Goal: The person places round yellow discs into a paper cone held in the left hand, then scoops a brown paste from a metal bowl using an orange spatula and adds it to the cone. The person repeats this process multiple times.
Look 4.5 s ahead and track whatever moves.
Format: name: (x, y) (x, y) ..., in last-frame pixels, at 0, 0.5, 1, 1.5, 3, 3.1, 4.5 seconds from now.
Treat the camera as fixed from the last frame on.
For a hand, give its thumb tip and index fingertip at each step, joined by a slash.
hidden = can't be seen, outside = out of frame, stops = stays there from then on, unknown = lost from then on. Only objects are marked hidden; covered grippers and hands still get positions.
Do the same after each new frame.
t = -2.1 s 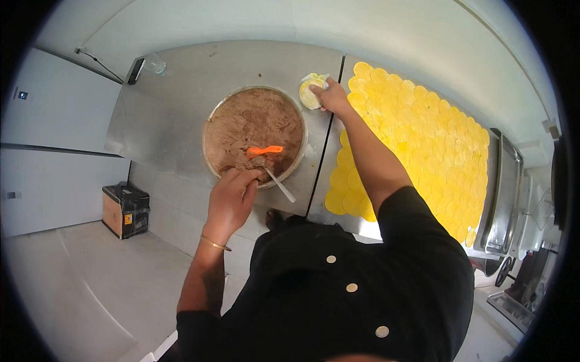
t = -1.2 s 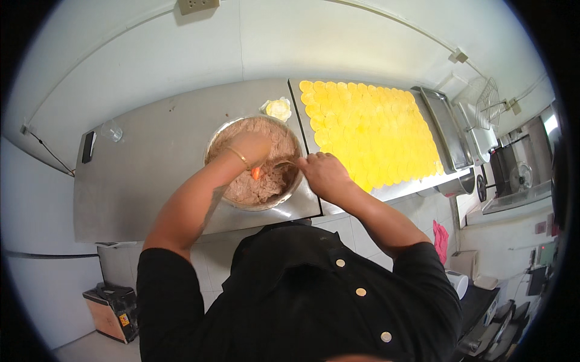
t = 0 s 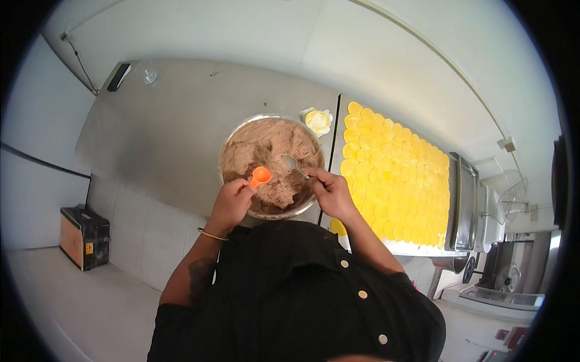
orange plastic measuring scoop: (259, 177) (260, 164) (265, 170) (258, 169) (275, 164) (275, 164) (250, 177)
metal spoon: (298, 169) (296, 163) (282, 167) (296, 160) (295, 176) (295, 176) (297, 135)
left hand: (254, 187)/(254, 194) (256, 169)/(258, 175) (261, 179)/(262, 185) (247, 176)/(247, 183) (267, 176)/(265, 178) (266, 175)/(264, 177) (245, 185)/(240, 188)
right hand: (313, 180)/(306, 171) (313, 185)/(305, 166) (304, 188)/(292, 171) (317, 183)/(304, 165) (308, 185)/(302, 175) (307, 185)/(301, 177) (309, 151)/(308, 143)

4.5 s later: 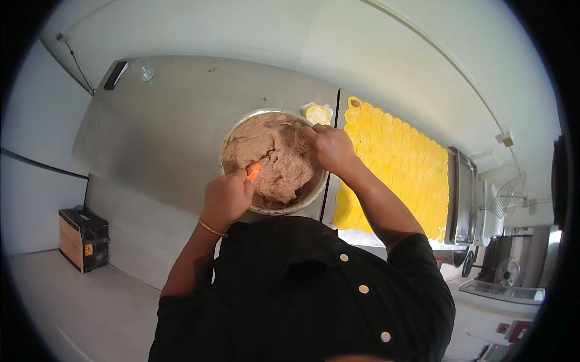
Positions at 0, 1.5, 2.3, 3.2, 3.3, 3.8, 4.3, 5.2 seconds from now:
orange plastic measuring scoop: (253, 173) (259, 159) (265, 150) (273, 160) (270, 162) (262, 171) (271, 169) (263, 167)
metal spoon: (300, 129) (299, 156) (307, 160) (296, 169) (319, 158) (380, 117) (299, 156) (294, 161)
left hand: (248, 181)/(242, 184) (245, 163)/(247, 171) (260, 153)/(260, 157) (265, 164)/(264, 166) (263, 167)/(261, 169) (257, 177)/(250, 180) (263, 179)/(257, 180) (251, 175)/(254, 183)
right hand: (311, 146)/(310, 137) (318, 179)/(306, 161) (319, 177)/(311, 162) (311, 177)/(303, 172) (329, 169)/(323, 163) (382, 129)/(382, 124) (309, 173)/(305, 162) (313, 176)/(302, 164)

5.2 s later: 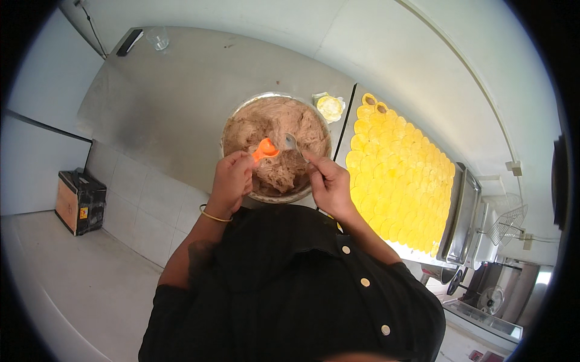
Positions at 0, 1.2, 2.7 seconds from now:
orange plastic measuring scoop: (264, 151) (252, 163) (276, 155)
metal spoon: (297, 149) (280, 154) (292, 157)
left hand: (250, 158)/(252, 166) (247, 166)/(245, 172) (263, 158)/(263, 163)
right hand: (314, 168)/(305, 154) (299, 173)/(289, 158) (306, 170)/(297, 154)

